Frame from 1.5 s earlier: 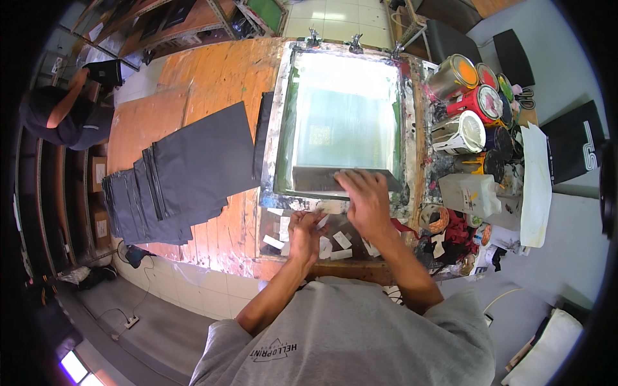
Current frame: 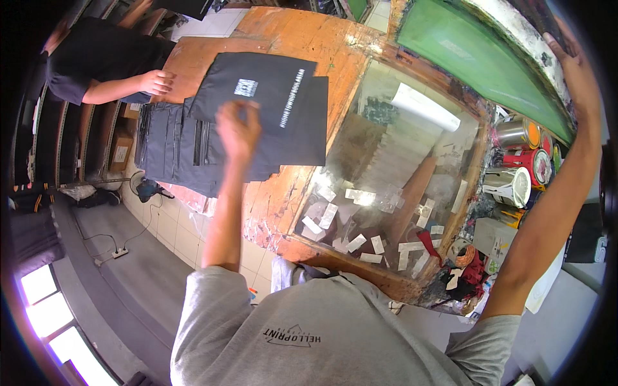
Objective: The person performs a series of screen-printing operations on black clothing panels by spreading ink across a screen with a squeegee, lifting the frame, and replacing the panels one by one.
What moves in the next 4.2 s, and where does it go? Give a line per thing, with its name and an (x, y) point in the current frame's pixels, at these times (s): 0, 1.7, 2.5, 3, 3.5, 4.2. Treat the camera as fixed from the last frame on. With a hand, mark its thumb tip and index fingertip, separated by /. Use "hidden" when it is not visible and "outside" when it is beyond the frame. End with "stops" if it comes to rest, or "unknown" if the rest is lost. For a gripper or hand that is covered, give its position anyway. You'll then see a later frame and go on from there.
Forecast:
squeegee: hidden hidden (439, 165) (433, 88) (399, 195) (397, 183)
hinged screen-printing frame: (488, 63) hidden (434, 142) (414, 138) stops
black panel: (285, 143) (399, 143) (362, 126) (338, 116) stops
left hand: (255, 108)/(245, 107) (393, 189)/(400, 168) (366, 214)/(368, 193) (362, 208)/(359, 210) (366, 208)/(364, 208) (356, 207)/(359, 206)

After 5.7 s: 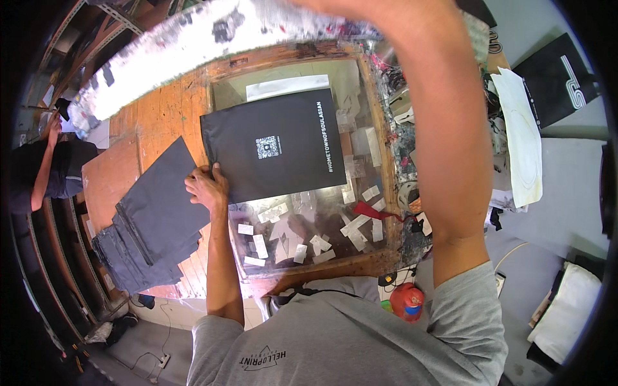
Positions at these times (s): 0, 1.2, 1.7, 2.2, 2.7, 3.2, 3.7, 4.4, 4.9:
squeegee: hidden hidden hidden hidden hidden (195, 10) (283, 89) (299, 198) (300, 193)
hinged screen-printing frame: (227, 34) (259, 20) (232, 42) (216, 37) (217, 37) (259, 96) (287, 132) stops
black panel: (272, 145) (77, 104) stops
black panel: (164, 198) (179, 182) (272, 138) (272, 143) (244, 150) (212, 160) stops
left hand: (215, 165)/(206, 170) (222, 190)/(214, 182) (322, 167)/(322, 145) (305, 185)/(297, 160) unknown
right hand: outside outside outside outside outside (290, 44)/(251, 11) (294, 98)/(272, 89) (303, 210)/(289, 195) (305, 204)/(289, 190)

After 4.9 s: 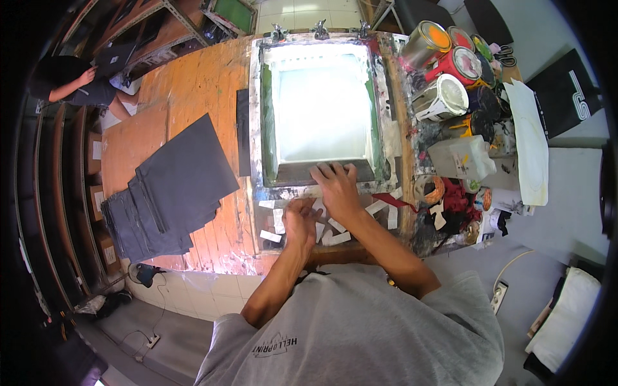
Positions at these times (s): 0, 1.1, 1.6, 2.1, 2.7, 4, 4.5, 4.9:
squeegee: (324, 173) (304, 96) (309, 23) outside outside hidden hidden hidden
hinged screen-printing frame: (322, 114) (331, 121) (341, 42) (345, 0) (331, 6) (271, 18) (277, 27) (282, 35)
black panel: (243, 132) hidden (303, 129) (191, 135) (147, 62) stops
black panel: (188, 171) (188, 171) (188, 171) (188, 171) (190, 179) (306, 124) (303, 127) (278, 129)
left hand: (299, 200)/(304, 199) (258, 183)/(269, 158) (243, 140)/(232, 144) (144, 156)/(140, 158) (233, 175)/(228, 178) (336, 151)/(328, 125) (327, 167)/(319, 141) unknown
right hand: (328, 185)/(314, 169) (343, 110)/(311, 79) unknown

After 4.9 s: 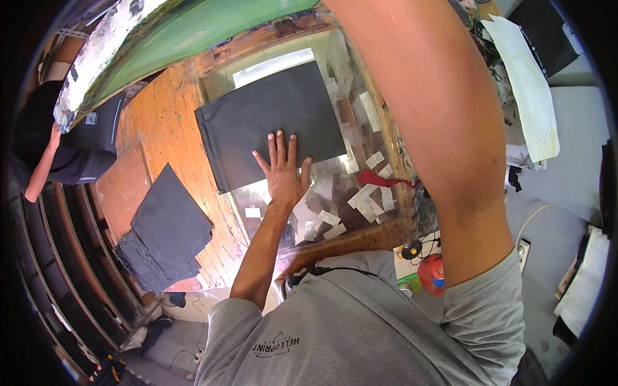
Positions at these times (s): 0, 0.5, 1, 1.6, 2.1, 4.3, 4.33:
squeegee: hidden (137, 14) (267, 72) (300, 170) (306, 177) outside outside
hinged screen-printing frame: (202, 48) (212, 56) (274, 111) (280, 109) (282, 110) (211, 16) (213, 13)
black panel: (244, 136) (211, 151) stops

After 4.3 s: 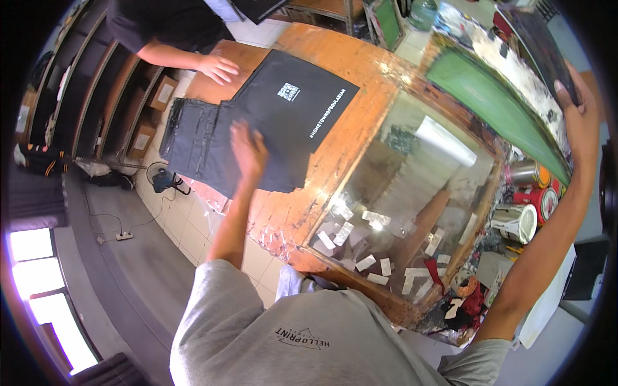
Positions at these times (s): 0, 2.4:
black panel: (275, 164) (410, 170)
left hand: (263, 135)/(249, 122) (406, 217)/(415, 193)

